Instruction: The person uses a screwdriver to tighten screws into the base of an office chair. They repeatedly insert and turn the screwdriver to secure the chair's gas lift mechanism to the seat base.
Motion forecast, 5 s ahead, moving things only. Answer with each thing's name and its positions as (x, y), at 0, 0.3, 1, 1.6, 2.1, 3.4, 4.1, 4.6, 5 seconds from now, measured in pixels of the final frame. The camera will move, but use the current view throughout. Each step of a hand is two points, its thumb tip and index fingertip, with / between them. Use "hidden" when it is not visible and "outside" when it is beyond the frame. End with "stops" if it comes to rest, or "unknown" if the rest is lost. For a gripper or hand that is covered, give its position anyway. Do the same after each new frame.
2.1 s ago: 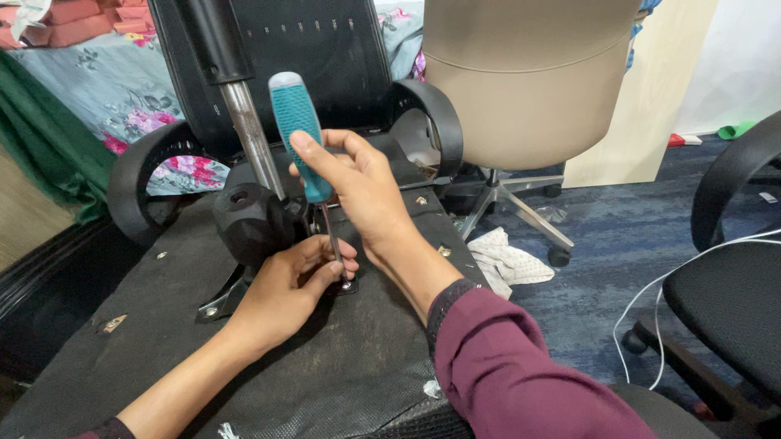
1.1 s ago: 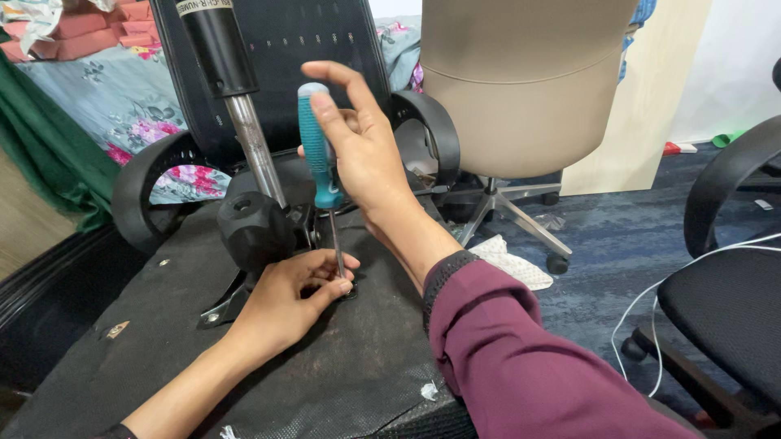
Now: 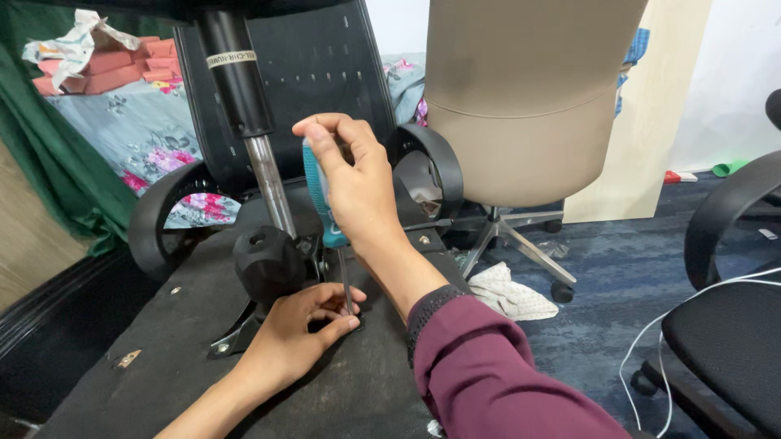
teal and grey screwdriver: (331, 222) (333, 222) (330, 227) (335, 224) (323, 222) (313, 226) (316, 221) (329, 218) (327, 222)
left hand: (357, 320)/(358, 300) (357, 320)/(357, 299) (347, 305)/(352, 291) (355, 310)/(352, 301) (353, 308)/(350, 299) (343, 309)/(341, 304) (351, 309)/(345, 302) (348, 323)/(351, 294) (338, 309)/(351, 298)
right hand: (309, 126)/(296, 130) (315, 128)/(301, 131) (318, 133)/(299, 133) (371, 161)/(392, 93) outside/(464, 153) unknown

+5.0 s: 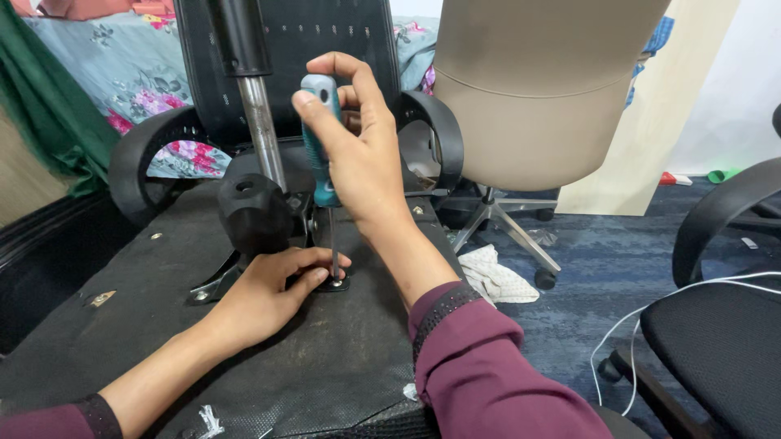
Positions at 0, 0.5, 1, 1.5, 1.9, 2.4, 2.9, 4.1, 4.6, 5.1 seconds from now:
teal and grey screwdriver: (325, 179) (321, 180) (314, 181) (312, 181) (312, 179) (323, 180) (331, 179) (309, 182) (316, 180) (319, 178)
right hand: (301, 99)/(310, 66) (314, 78)/(307, 64) (319, 67)/(297, 69) (305, 76)/(287, 66) (308, 61)/(293, 67) (326, 63)/(296, 72) (334, 75)/(311, 64) (286, 76)/(275, 74) (299, 73)/(291, 67) (315, 69)/(299, 70)

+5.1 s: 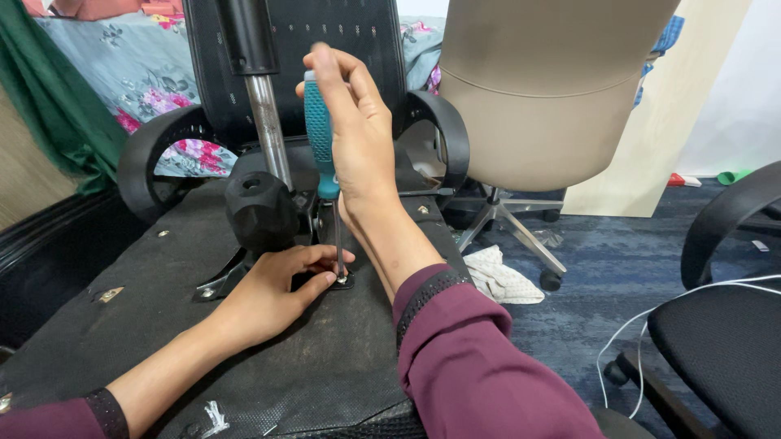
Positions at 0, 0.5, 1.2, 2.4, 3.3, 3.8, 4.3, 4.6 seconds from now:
teal and grey screwdriver: (327, 174) (329, 174) (323, 175) (321, 173) (318, 172) (310, 174) (316, 173) (321, 171)
right hand: (324, 64)/(308, 66) (328, 62)/(311, 64) (312, 62)/(296, 60) (326, 65)/(300, 56) (300, 73)/(295, 61) (289, 76)/(283, 66) (299, 74)/(291, 67) (329, 63)/(300, 59)

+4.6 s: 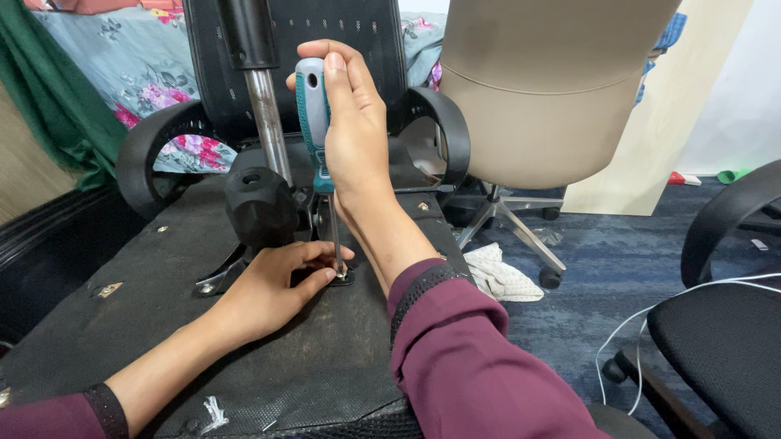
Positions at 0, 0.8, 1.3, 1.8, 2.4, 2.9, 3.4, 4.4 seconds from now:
teal and grey screwdriver: (321, 166) (319, 168) (324, 167) (318, 165) (309, 167) (321, 166) (313, 165) (303, 166)
right hand: (329, 56)/(300, 52) (305, 59)/(294, 52) (312, 57)/(297, 53) (294, 60)/(284, 55) (289, 54)/(280, 50) (303, 49)/(292, 50) (291, 52)/(276, 55) (280, 53)/(266, 55)

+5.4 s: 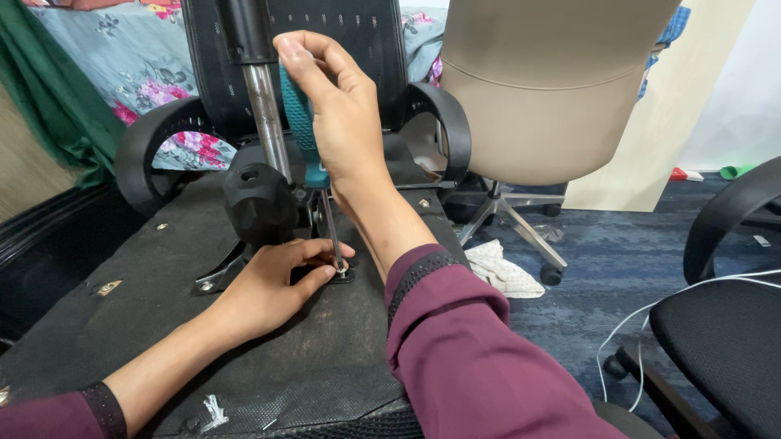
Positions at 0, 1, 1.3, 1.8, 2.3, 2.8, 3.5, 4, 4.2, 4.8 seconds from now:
right hand: (292, 51)/(275, 43) (301, 47)/(293, 43) (323, 44)/(295, 43) (312, 41)/(287, 43) (324, 38)/(296, 36) (341, 45)/(312, 35) (304, 47)/(293, 44) (307, 39)/(285, 40) (276, 45)/(262, 40) (287, 35)/(269, 40)

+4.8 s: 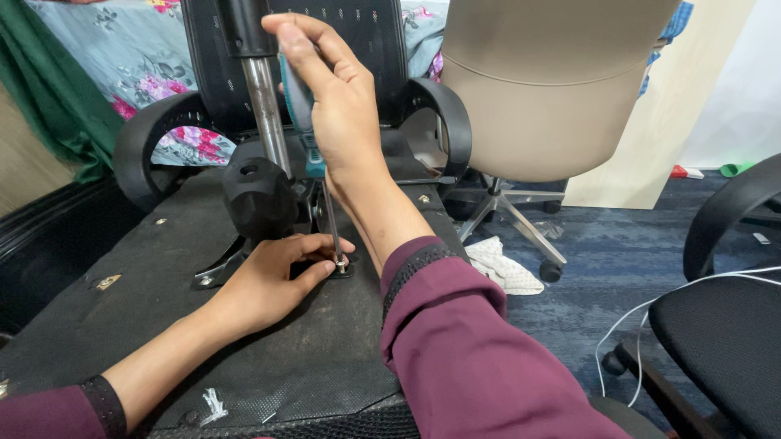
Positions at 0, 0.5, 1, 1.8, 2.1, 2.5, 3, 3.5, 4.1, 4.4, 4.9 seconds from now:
right hand: (289, 27)/(271, 33) (295, 27)/(267, 26) (295, 34)/(265, 34) (305, 27)/(285, 29) (302, 31)/(267, 32) (270, 40)/(252, 37) (276, 29)/(265, 31) (286, 28)/(271, 33) (316, 28)/(290, 31) (299, 30)/(285, 39) (294, 34)/(281, 37)

